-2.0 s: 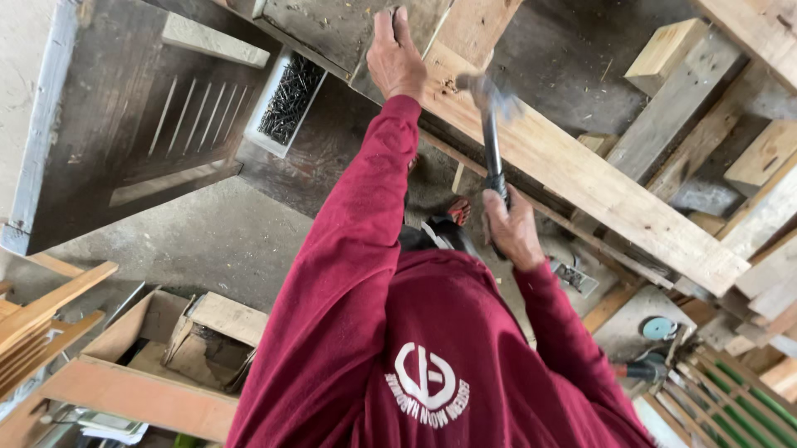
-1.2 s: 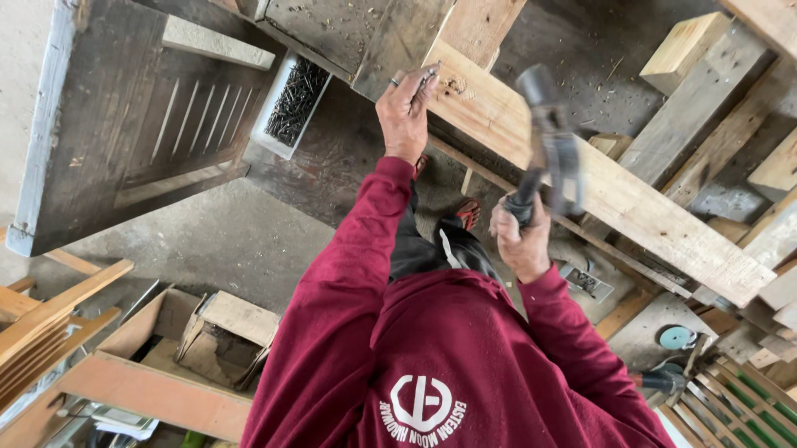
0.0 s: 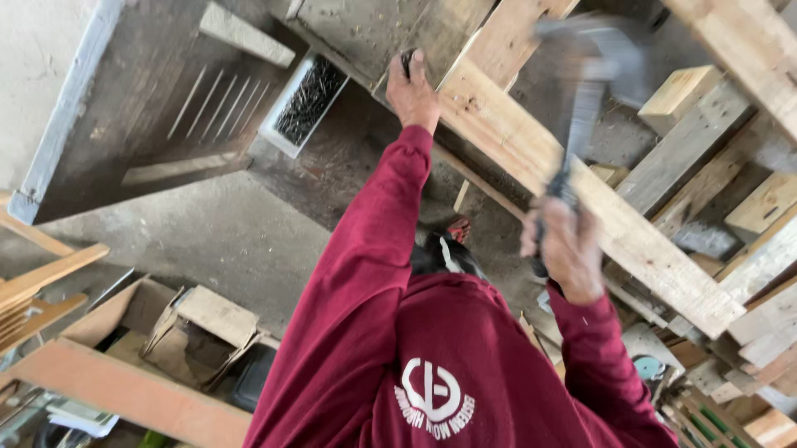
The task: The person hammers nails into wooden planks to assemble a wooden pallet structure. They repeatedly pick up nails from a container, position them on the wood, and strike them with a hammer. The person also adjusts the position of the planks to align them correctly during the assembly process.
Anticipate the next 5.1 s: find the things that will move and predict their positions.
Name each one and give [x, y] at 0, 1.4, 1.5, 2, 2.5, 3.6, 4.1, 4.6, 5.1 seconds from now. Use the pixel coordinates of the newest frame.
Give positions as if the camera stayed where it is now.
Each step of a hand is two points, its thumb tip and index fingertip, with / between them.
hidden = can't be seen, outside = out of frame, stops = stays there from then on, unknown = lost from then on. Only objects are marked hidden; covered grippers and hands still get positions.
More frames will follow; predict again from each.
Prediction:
claw hammer: [573, 137] [598, 302] [627, 336] [640, 340] [641, 347] [622, 333] [622, 333] [632, 331] [638, 341]
bunch of nails: [407, 60] [598, 187] [650, 217] [693, 302] [681, 302] [658, 249] [647, 262] [637, 276] [694, 283]
left hand: [416, 52]/[414, 55] [610, 180]/[619, 170] [664, 209]/[668, 203] [717, 283]/[701, 290] [717, 294]/[703, 291] [711, 223]/[663, 244] [678, 238]/[667, 252] [686, 251]/[669, 258] [729, 263]/[691, 268]
right hand: [559, 194]/[537, 195] [571, 341]/[564, 344] [590, 367]/[582, 368] [602, 373]/[589, 372] [609, 373]/[592, 365] [592, 359]/[577, 359] [593, 358]/[576, 357] [597, 354]/[583, 353] [594, 366]/[587, 365]

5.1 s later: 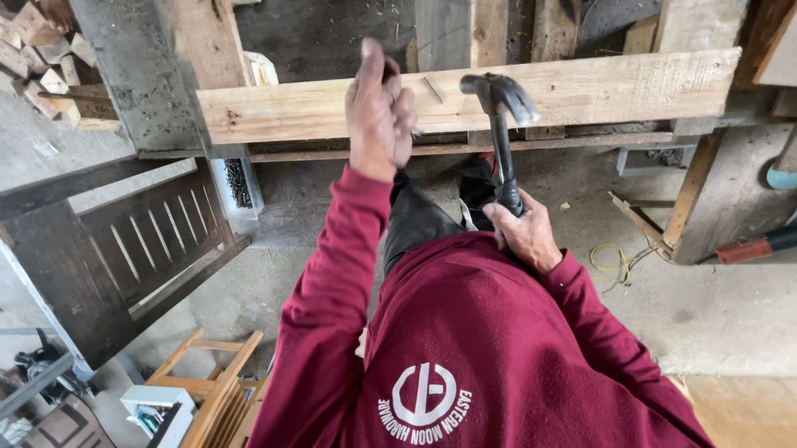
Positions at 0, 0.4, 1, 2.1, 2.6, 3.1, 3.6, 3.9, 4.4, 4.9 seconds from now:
claw hammer: [502, 143] [485, 82] [503, 77] [509, 156] [495, 147] [513, 132] [708, 237] [491, 146] [489, 149] [491, 163]
bunch of nails: [394, 87] [426, 114] [434, 128] [398, 68] [432, 81] [429, 77] [401, 42] [383, 60] [379, 59] [431, 96]
left hand: [365, 56]/[384, 80] [398, 71]/[420, 98] [402, 91]/[431, 103] [416, 63]/[413, 56] [452, 74]/[446, 71] [436, 65]/[442, 42] [403, 46]/[404, 34] [388, 56]/[390, 45] [392, 52]/[384, 39] [431, 77]/[430, 83]
right hand: [488, 204]/[494, 206] [452, 159]/[457, 145] [458, 155]/[464, 154] [500, 205]/[506, 207] [495, 195]/[497, 201] [502, 188]/[503, 195] [645, 211]/[612, 200] [497, 187]/[495, 196] [490, 188]/[487, 201] [493, 211]/[489, 217]

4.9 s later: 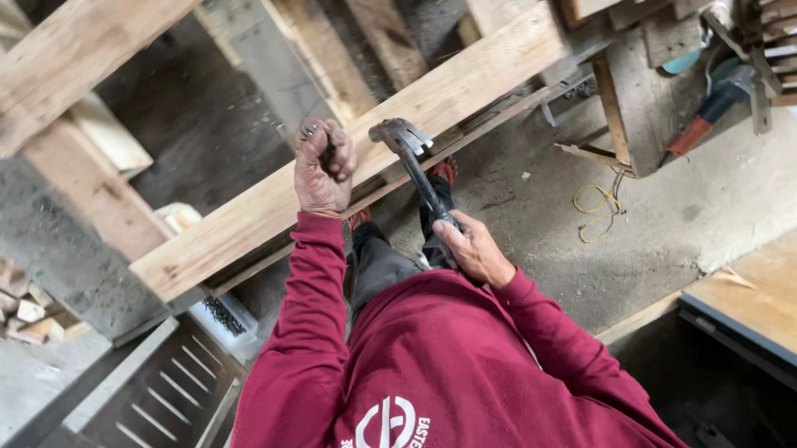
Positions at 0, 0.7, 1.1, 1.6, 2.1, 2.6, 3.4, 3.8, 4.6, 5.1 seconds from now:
claw hammer: [420, 180] [615, 117] [622, 106] [599, 117] [615, 124] [620, 121] [664, 93] [602, 105] [676, 109] [547, 119]
bunch of nails: [326, 149] [538, 49] [561, 48] [552, 36] [555, 35] [568, 53] hidden hidden hidden hidden
left hand: [317, 133]/[321, 137] [564, 41]/[559, 31] [581, 44]/[582, 31] [567, 31]/[574, 28] [575, 34]/[576, 28] [581, 43]/[584, 29] outside outside outside/[511, 2] [466, 11]/[462, 22]
right hand: [437, 226]/[437, 232] [613, 160]/[605, 169] [626, 152]/[620, 159] [606, 162]/[602, 169] [612, 170]/[609, 176] [618, 160]/[610, 168] [658, 139]/[648, 149] [611, 138]/[604, 156] [635, 143]/[628, 135] [588, 136]/[598, 129]

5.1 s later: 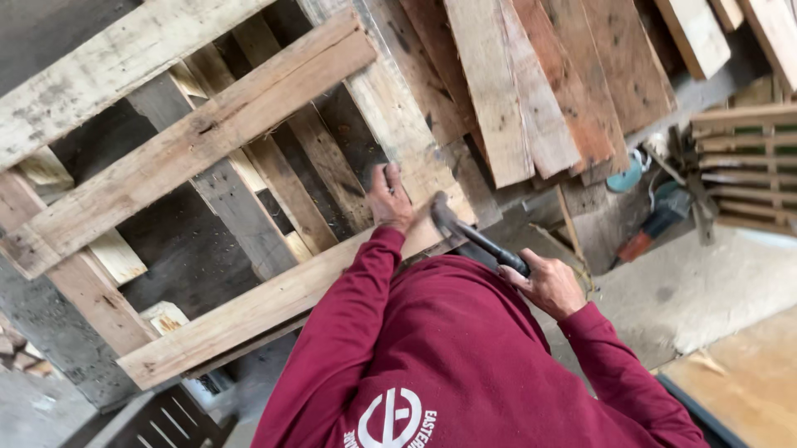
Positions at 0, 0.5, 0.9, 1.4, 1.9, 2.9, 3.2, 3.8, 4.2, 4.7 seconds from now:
claw hammer: [479, 239] [405, 127] [398, 171] stops
bunch of nails: hidden [337, 191] hidden hidden hidden [334, 52] [365, 44] outside outside [389, 2]
pale plank with a cracked end: [199, 143] [199, 143] [199, 143] [80, 131] [71, 110] [149, 45] stops
reddish plank with a dark stain: [629, 62] [629, 62] [629, 62] [629, 62] [629, 62] [629, 62] [629, 62] outside outside outside
red-brown plank: [567, 87] [567, 87] [567, 87] [567, 87] [567, 87] [567, 87] [398, 5] outside stops
left hand: [392, 163]/[394, 166] [346, 171]/[351, 175] [197, 174]/[215, 174] [60, 181]/[79, 190] [47, 183]/[61, 202] [324, 21]/[341, 32] [373, 22]/[380, 40] outside outside outside
right hand: [502, 267]/[517, 256] [435, 181]/[444, 151] [326, 136]/[313, 97] [275, 49]/[275, 10] [272, 26]/[269, 7] [390, 8]/outside [414, 38]/[421, 34] outside [458, 55]/[455, 13] [439, 47]/outside

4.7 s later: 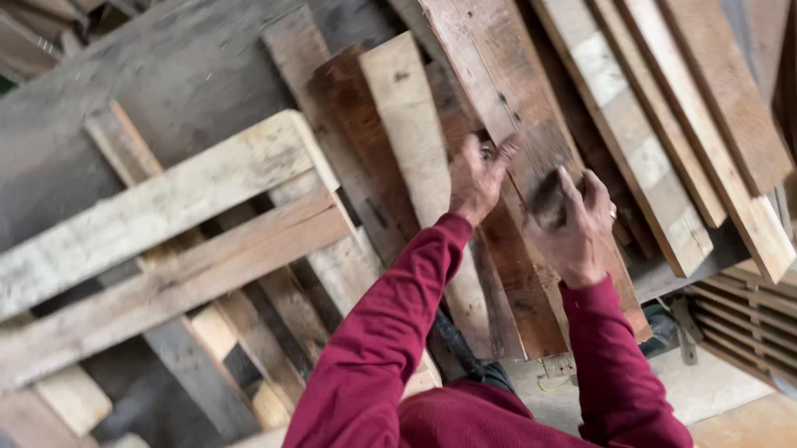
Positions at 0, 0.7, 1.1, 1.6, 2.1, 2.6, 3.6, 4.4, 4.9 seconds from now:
claw hammer: [453, 339] [453, 339] [453, 339] [562, 243] [610, 258] stops
reddish plank with a dark stain: [529, 137] [293, 231] [283, 241] [286, 248] [305, 238] [284, 268] [282, 241] [293, 246] [215, 339]
left hand: [519, 139]/[493, 126] [292, 247]/[305, 240] [346, 231]/[354, 238] [332, 243]/[341, 255] [346, 242]/[350, 250] [317, 282]/[322, 280] [410, 243]/[408, 248] [394, 245]/[393, 249] [557, 210]/[560, 218]
right hand: [528, 215]/[566, 165] [351, 255]/[325, 225] [503, 211]/[513, 170] [551, 255]/[552, 237] [529, 179]/[525, 161] [491, 218]/[499, 191] [460, 212]/[459, 202] [450, 205]/[450, 195] [572, 207]/[569, 195]

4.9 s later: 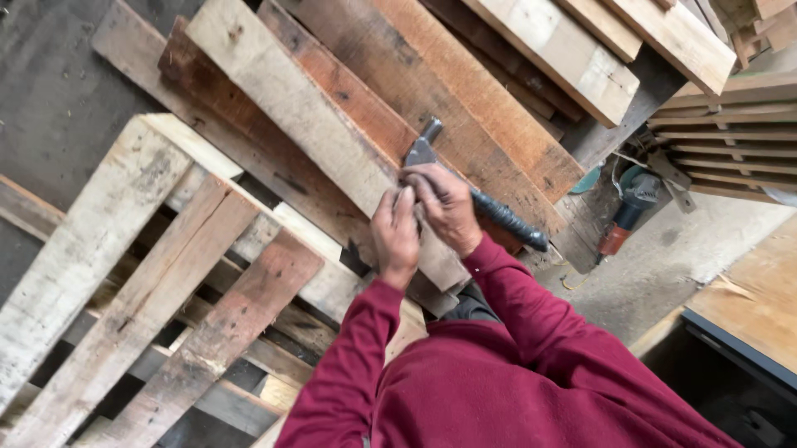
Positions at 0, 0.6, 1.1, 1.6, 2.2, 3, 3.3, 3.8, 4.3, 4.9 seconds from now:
bunch of nails: hidden [528, 134] [332, 221] [308, 286] [284, 348] [266, 322] [259, 312] [299, 322] [331, 286] [357, 248]
orange plank with pale streaks: [492, 106] [510, 53] [293, 196] outside [181, 411] [236, 365] [237, 367] [200, 426] [198, 414] [138, 434]
left hand: [405, 190]/[415, 194] [545, 119]/[538, 109] [354, 206]/[349, 192] [203, 398]/[218, 397] [287, 341]/[288, 326] [275, 297]/[269, 297] [277, 300]/[272, 301] [293, 298]/[303, 288] [320, 267]/[326, 255] [343, 232]/[344, 233]
right hand: [415, 181]/[407, 173] [531, 102]/[550, 70] [422, 222]/[410, 211] [335, 300]/[337, 274] [408, 210]/[414, 186] [400, 225]/[400, 216] [399, 227]/[399, 218] [399, 232]/[401, 224] [402, 234]/[405, 216] [378, 234]/[373, 222]

